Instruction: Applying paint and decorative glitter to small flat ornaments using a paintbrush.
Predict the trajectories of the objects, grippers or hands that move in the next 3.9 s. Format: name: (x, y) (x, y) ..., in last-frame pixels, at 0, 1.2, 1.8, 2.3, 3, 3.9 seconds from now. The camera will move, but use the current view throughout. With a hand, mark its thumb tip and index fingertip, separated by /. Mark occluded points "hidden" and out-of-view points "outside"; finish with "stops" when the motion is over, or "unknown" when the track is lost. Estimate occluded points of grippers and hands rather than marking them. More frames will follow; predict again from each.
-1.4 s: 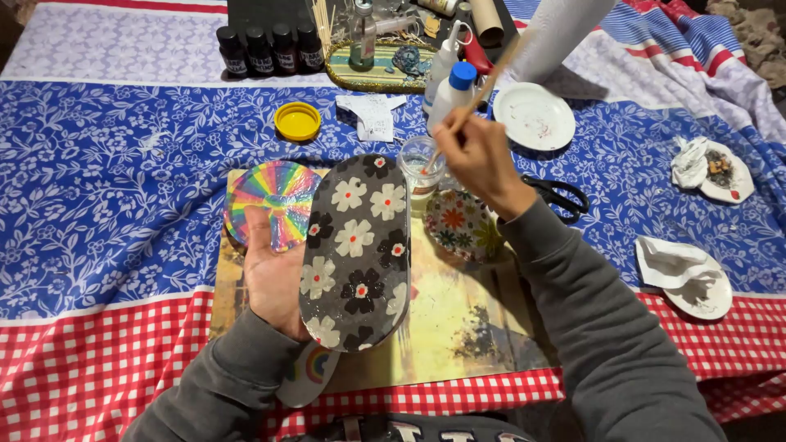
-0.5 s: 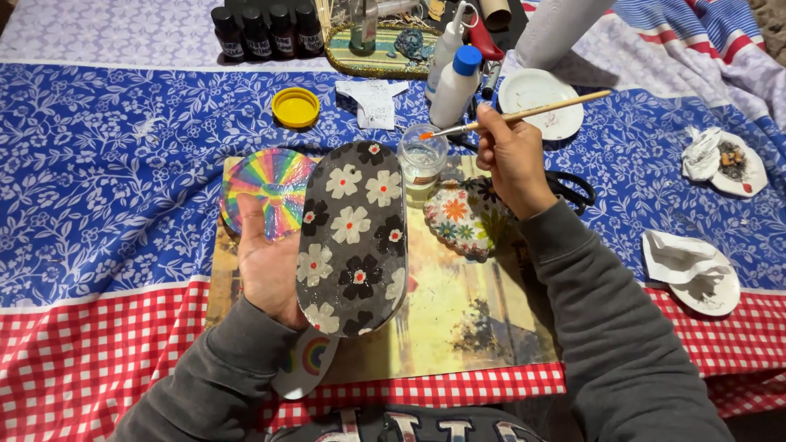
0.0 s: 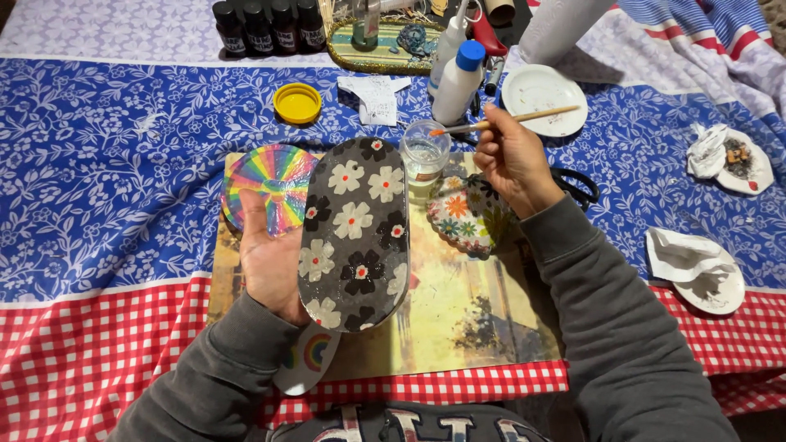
black oval ornament with flower pattern: (354, 233) (345, 232) (342, 230) (343, 222) (345, 218) (356, 251)
wooden paintbrush with orange bristles: (505, 120) (560, 308) (553, 282) (546, 275) (534, 313) (575, 202)
left hand: (243, 194)/(330, 180) (243, 192)/(351, 190) (239, 187)/(352, 180) (239, 192)/(344, 181) (238, 197)/(313, 175) (259, 191)/(364, 201)
right hand: (490, 106)/(489, 121) (520, 302)/(510, 291) (503, 269)/(491, 262) (492, 253)/(486, 249) (480, 278)/(479, 276) (532, 193)/(520, 195)

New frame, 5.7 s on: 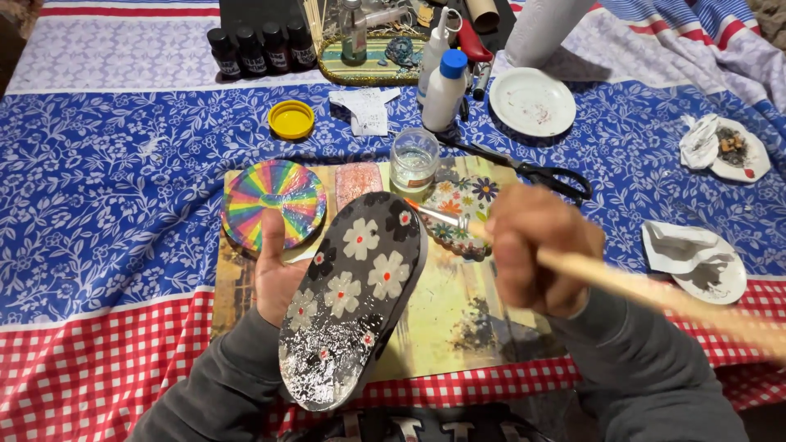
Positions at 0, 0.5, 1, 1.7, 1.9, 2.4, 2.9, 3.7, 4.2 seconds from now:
black oval ornament with flower pattern: (351, 297) (347, 291) (349, 289) (349, 252) (348, 244) (342, 236) (343, 231) (331, 218) (346, 227)
wooden paintbrush with orange bristles: (559, 262) (548, 313) (576, 194) (533, 318) (522, 361) (523, 268) (501, 370) (557, 206) (476, 105)
left hand: (270, 217)/(346, 225) (263, 208)/(349, 214) (267, 211)/(349, 216) (250, 208)/(348, 212) (249, 209)/(348, 207) (245, 210)/(340, 199) (242, 214)/(335, 197) (195, 234)/(310, 177) (224, 223)/(324, 183)
right hand: (509, 227)/(504, 225) (494, 269)/(497, 261) (545, 186)/(527, 188) (468, 291)/(466, 287) (454, 341)/(450, 332) (475, 250)/(467, 245) (441, 350)/(436, 335) (515, 203)/(506, 210) (434, 118)/(442, 127)

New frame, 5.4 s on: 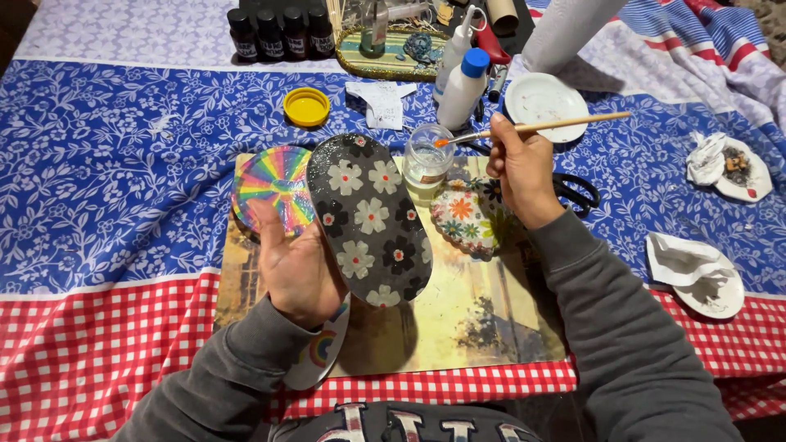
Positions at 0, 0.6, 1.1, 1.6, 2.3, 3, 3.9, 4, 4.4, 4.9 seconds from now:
black oval ornament with flower pattern: (370, 220) (372, 222) (377, 229) (370, 226) (376, 231) (384, 235) (396, 242) stops
wooden paintbrush with orange bristles: (531, 128) (519, 133) (545, 198) (531, 233) (539, 237) (503, 235) (499, 257) (489, 244) (464, 245) (461, 264)
left hand: (255, 203)/(360, 181) (257, 203)/(365, 185) (262, 196)/(374, 194) (258, 192)/(366, 182) (261, 196)/(371, 187) (275, 197)/(384, 194) (300, 191)/(407, 212) (303, 192)/(410, 213) (308, 190)/(416, 214) (305, 188)/(412, 209)
right hand: (496, 119)/(496, 138) (501, 123)/(499, 128) (490, 224)/(486, 227) (463, 257)/(469, 262) (459, 224)/(466, 227) (437, 267)/(446, 272) (423, 281)/(437, 278) (419, 273)/(425, 272) (399, 276)/(412, 274) (392, 303)/(400, 300)

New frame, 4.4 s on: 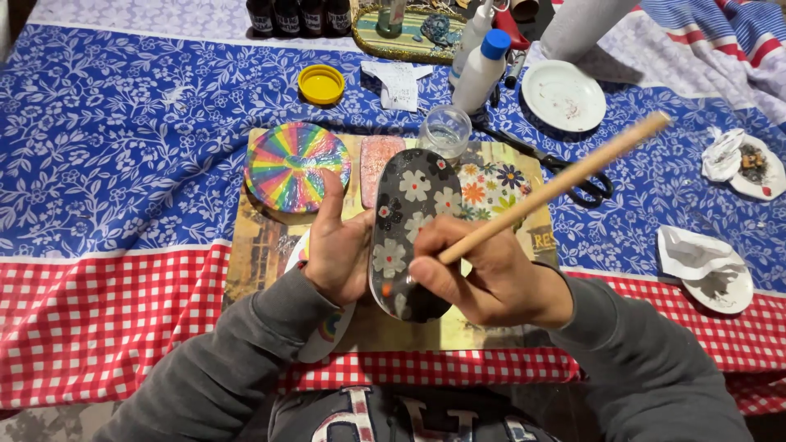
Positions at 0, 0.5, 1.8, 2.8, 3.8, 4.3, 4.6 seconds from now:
black oval ornament with flower pattern: (415, 227) (413, 226) (394, 209) (383, 196) (369, 191) (384, 203) (382, 209)
wooden paintbrush with orange bristles: (485, 232) (481, 251) (577, 219) (559, 321) (587, 306) (663, 346) (633, 358)
left hand: (324, 170)/(432, 200) (321, 167)/(428, 195) (285, 155)/(396, 162) (273, 162)/(372, 149) (245, 182)/(352, 143) (261, 218)/(360, 178) (260, 218)/(356, 173)
right hand: (417, 260)/(430, 258) (409, 287)/(417, 284) (490, 213)/(495, 215) (483, 304)/(486, 293) (516, 270)/(530, 261) (653, 341)/(623, 329) (610, 346)/(587, 329)

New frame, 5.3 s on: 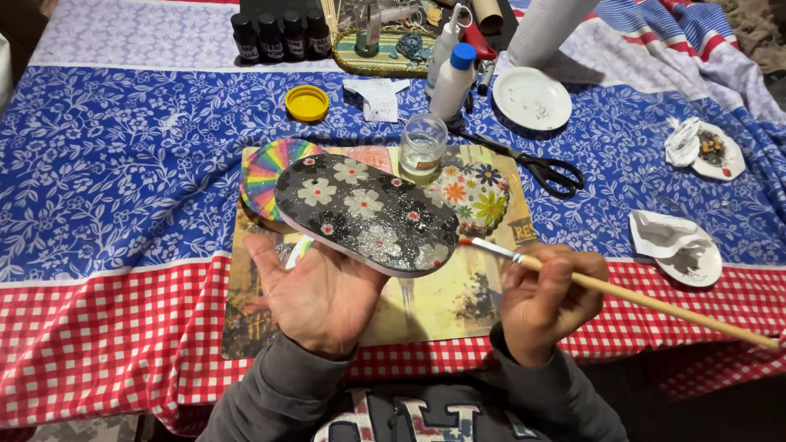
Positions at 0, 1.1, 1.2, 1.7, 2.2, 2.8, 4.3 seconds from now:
black oval ornament with flower pattern: (366, 214) (395, 220) (400, 220) (372, 206) (385, 229) (371, 231) (352, 243)
wooden paintbrush with orange bristles: (596, 284) (553, 340) (584, 330) (614, 325) (603, 342) (539, 346) (597, 263)
left hand: (239, 234)/(344, 180) (321, 221)/(378, 189) (344, 225)/(377, 198) (327, 225)/(371, 196) (359, 253)/(390, 232) (349, 252)/(388, 210) (316, 297)/(338, 261)
right hand: (562, 260)/(552, 265) (548, 340)/(554, 310) (589, 342)/(589, 304) (629, 330)/(613, 296) (616, 351)/(591, 311) (516, 336)/(507, 312) (552, 217)/(553, 226)

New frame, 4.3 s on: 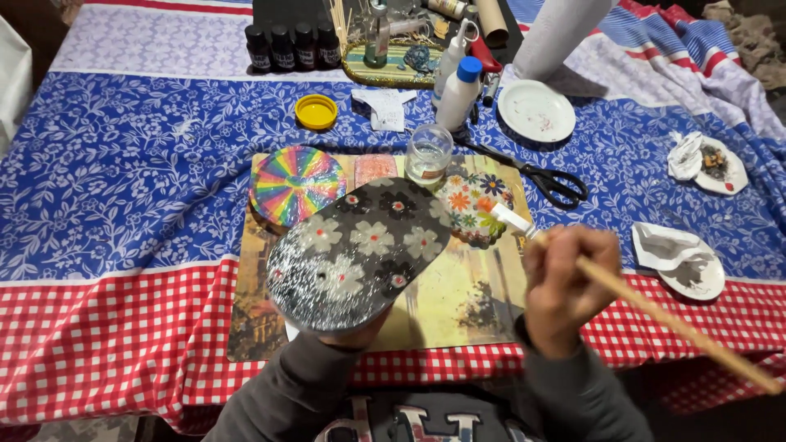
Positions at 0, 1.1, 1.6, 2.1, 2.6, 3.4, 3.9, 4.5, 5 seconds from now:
black oval ornament with flower pattern: (359, 253) (339, 252) (329, 247) (335, 240) (347, 248) (343, 253) (347, 252) (340, 252) (335, 250)
wooden paintbrush with orange bristles: (608, 281) (493, 112) (522, 128) (513, 138) (553, 303) (531, 321) (535, 326) (559, 306) (473, 314)
left hand: (322, 308)/(344, 271) (302, 300)/(323, 261) (339, 260)/(358, 212) (337, 270)/(355, 216) (353, 289)/(360, 234) (344, 299)/(363, 247) (348, 295)/(365, 243) (339, 292)/(360, 235) (350, 289)/(367, 237)
right hand: (562, 233)/(562, 242) (443, 127)/(451, 132) (483, 130)/(479, 133) (497, 125)/(493, 135) (505, 293)/(501, 280) (486, 298)/(491, 292) (489, 293)/(495, 291) (526, 271)/(524, 271) (413, 286)/(456, 268)

